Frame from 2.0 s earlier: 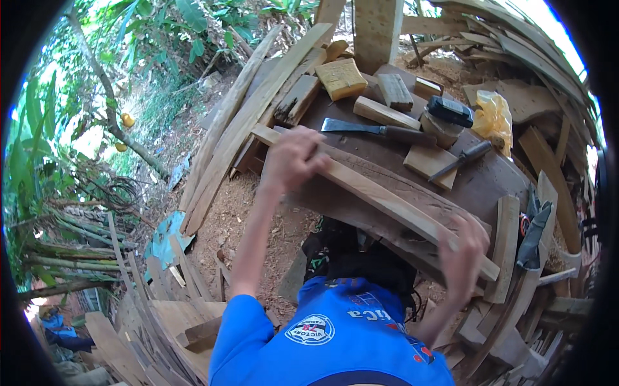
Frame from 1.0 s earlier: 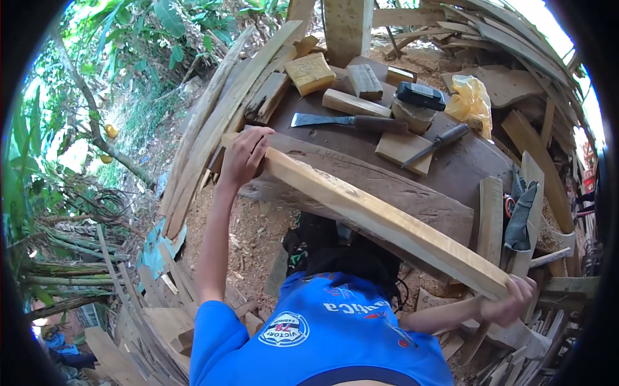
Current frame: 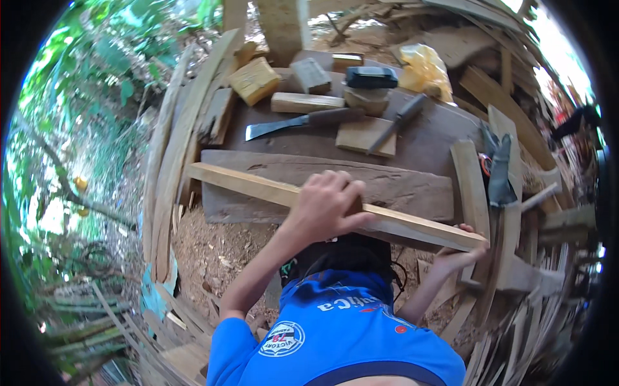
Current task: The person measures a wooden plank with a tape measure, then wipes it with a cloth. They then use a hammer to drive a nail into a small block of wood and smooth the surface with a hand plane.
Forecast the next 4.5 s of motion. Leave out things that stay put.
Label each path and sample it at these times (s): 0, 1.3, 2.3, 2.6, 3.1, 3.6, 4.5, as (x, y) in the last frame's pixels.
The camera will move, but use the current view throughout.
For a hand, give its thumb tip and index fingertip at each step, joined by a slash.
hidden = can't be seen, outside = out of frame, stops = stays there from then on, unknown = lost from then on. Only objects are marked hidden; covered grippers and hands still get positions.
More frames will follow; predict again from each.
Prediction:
long pale wooden plank: (343, 207) (362, 212) (343, 210) (343, 207) (313, 200) (339, 206) (368, 221)
dark grey-green cloth: (499, 169) (549, 237) (472, 223) (293, 258) (189, 185) (287, 178) (206, 162)
left hand: (371, 218)/(361, 190) (405, 154)/(402, 120) (241, 170)/(240, 169) (238, 167)/(243, 162) (203, 181)/(183, 163) (292, 190)/(292, 166) (211, 168)/(213, 159)
right hand: (486, 241)/(479, 230) (584, 246)/(581, 222) (437, 237)/(434, 229) (308, 260)/(300, 260) (431, 222)/(438, 204) (474, 233)/(476, 237) (543, 299)/(561, 261)

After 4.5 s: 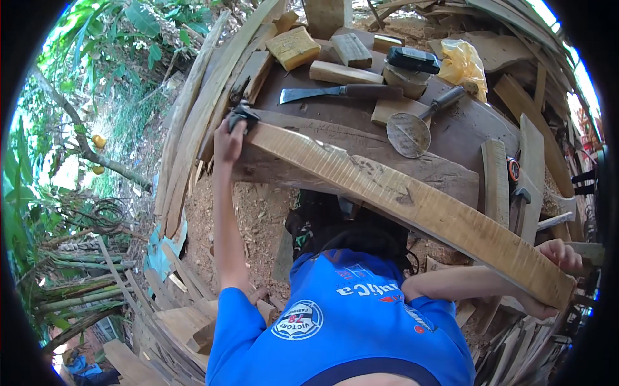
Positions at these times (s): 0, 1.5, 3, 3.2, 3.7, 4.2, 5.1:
long pale wooden plank: (401, 196) (430, 184) (443, 215) (439, 214) (404, 228) (385, 209) (375, 202)
dark grey-green cloth: (241, 117) (255, 105) (415, 163) (328, 104) (280, 131) (436, 218) (367, 161)
left hand: (246, 122)/(249, 114) (260, 110)/(260, 100) (392, 175)/(407, 168) (319, 129)/(325, 114) (274, 142)/(284, 123) (442, 270)/(469, 264) (331, 162)/(342, 140)
right hand: (548, 316)/(571, 282) (555, 292)/(563, 286) (523, 351)/(541, 335) (517, 352)/(537, 336) (519, 320)/(519, 306) (492, 303)/(488, 290) (427, 247)/(450, 232)

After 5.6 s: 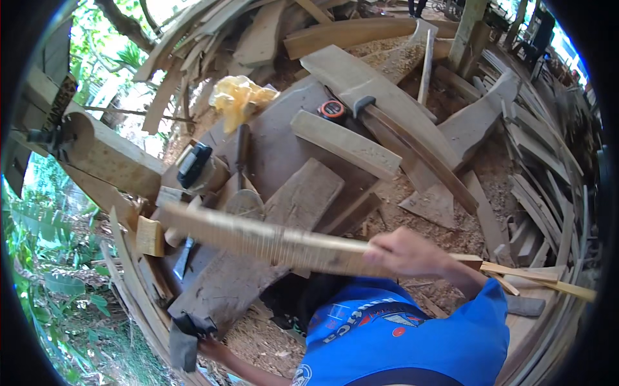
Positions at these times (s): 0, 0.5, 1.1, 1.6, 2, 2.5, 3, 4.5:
long pale wooden plank: (319, 252) (411, 111) (397, 106) (403, 102) (403, 97) (385, 103) stops
dark grey-green cloth: (191, 338) (209, 304) (211, 306) (211, 304) (212, 303) (247, 276) (258, 254) (225, 289)
short pale wooden block: (182, 224) (182, 224) (182, 224) (182, 224) (182, 224) (182, 224) (182, 224) (200, 314)
left hand: (195, 321)/(186, 315) (192, 318)/(185, 310) (192, 317)/(185, 310) (192, 318)/(184, 311) (192, 316)/(185, 309) (236, 285)/(215, 275) (210, 274)/(199, 262) (180, 319)/(193, 315)
right hand: (366, 253)/(377, 252) (410, 97)/(419, 110) (403, 105)/(406, 94) (403, 115)/(414, 96) (407, 112)/(414, 92) (364, 118)/(364, 90) (274, 254)/(251, 235) (218, 287)/(206, 284)

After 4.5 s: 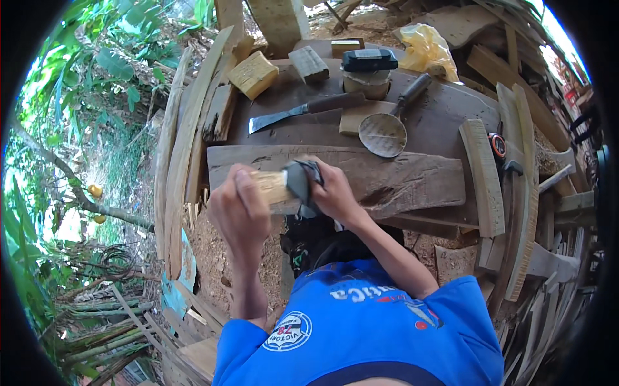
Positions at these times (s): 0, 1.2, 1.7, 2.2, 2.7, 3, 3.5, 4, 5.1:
dark grey-green cloth: (303, 181) (310, 207) (273, 211) (296, 205) (438, 158) (425, 158) (411, 157) (448, 143) (448, 140)
short pale wooden block: (271, 187) (272, 196) (231, 193) (272, 220) (270, 174) (276, 177) (278, 175) (283, 173) (283, 172)
left hand: (242, 173)/(253, 179) (268, 217)/(254, 179) (201, 195)/(207, 177) (282, 220)/(284, 186) (289, 190)/(259, 153) (287, 188)/(258, 152) (297, 184)/(283, 162) (307, 184)/(295, 168) (309, 188)/(298, 170)
right hand: (299, 174)/(289, 161) (309, 197)/(297, 180) (283, 221)/(270, 188) (299, 215)/(285, 189) (453, 155)/(461, 147) (426, 152)/(446, 145) (409, 159)/(424, 148) (448, 134)/(471, 130) (376, 81)/(370, 78)

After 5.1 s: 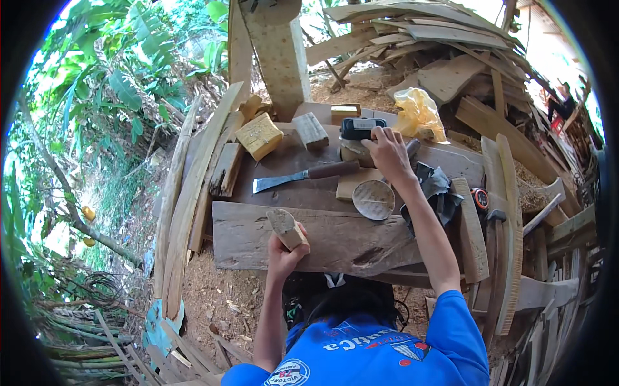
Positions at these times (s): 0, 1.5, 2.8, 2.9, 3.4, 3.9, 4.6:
short pale wooden block: (287, 230) (311, 221) (315, 231) stops
claw hammer with wooden handle: (497, 262) (497, 262) (497, 262) (497, 262) (498, 254) (510, 221) (365, 228)
left hand: (309, 246)/(300, 229) (326, 232)/(315, 195) (298, 217)/(297, 210) (293, 216)/(294, 212) (289, 217)/(295, 213) (315, 214)/(310, 219) (316, 216)/(307, 222)
right hand: (373, 148)/(368, 145) (316, 209)/(304, 202) (341, 234)/(334, 213) (397, 231)/(398, 209) (492, 257)/(504, 254) (515, 238)/(512, 210) (399, 275)/(382, 220)

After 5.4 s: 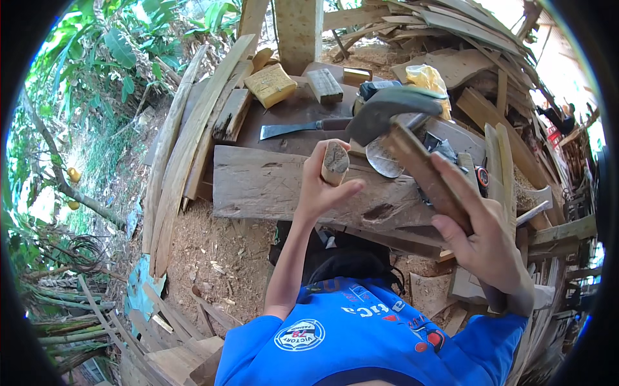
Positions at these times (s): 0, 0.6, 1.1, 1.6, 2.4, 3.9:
claw hammer with wooden handle: (426, 169) (409, 164) (400, 177) (453, 136) (406, 176) (400, 184)
left hand: (356, 173)/(346, 153) (351, 176)/(342, 166) stops
right hand: (441, 218)/(439, 150) (429, 218)/(419, 147) (421, 220)/(412, 156) (465, 202)/(479, 132) (427, 219)/(425, 160) (417, 217)/(416, 184)

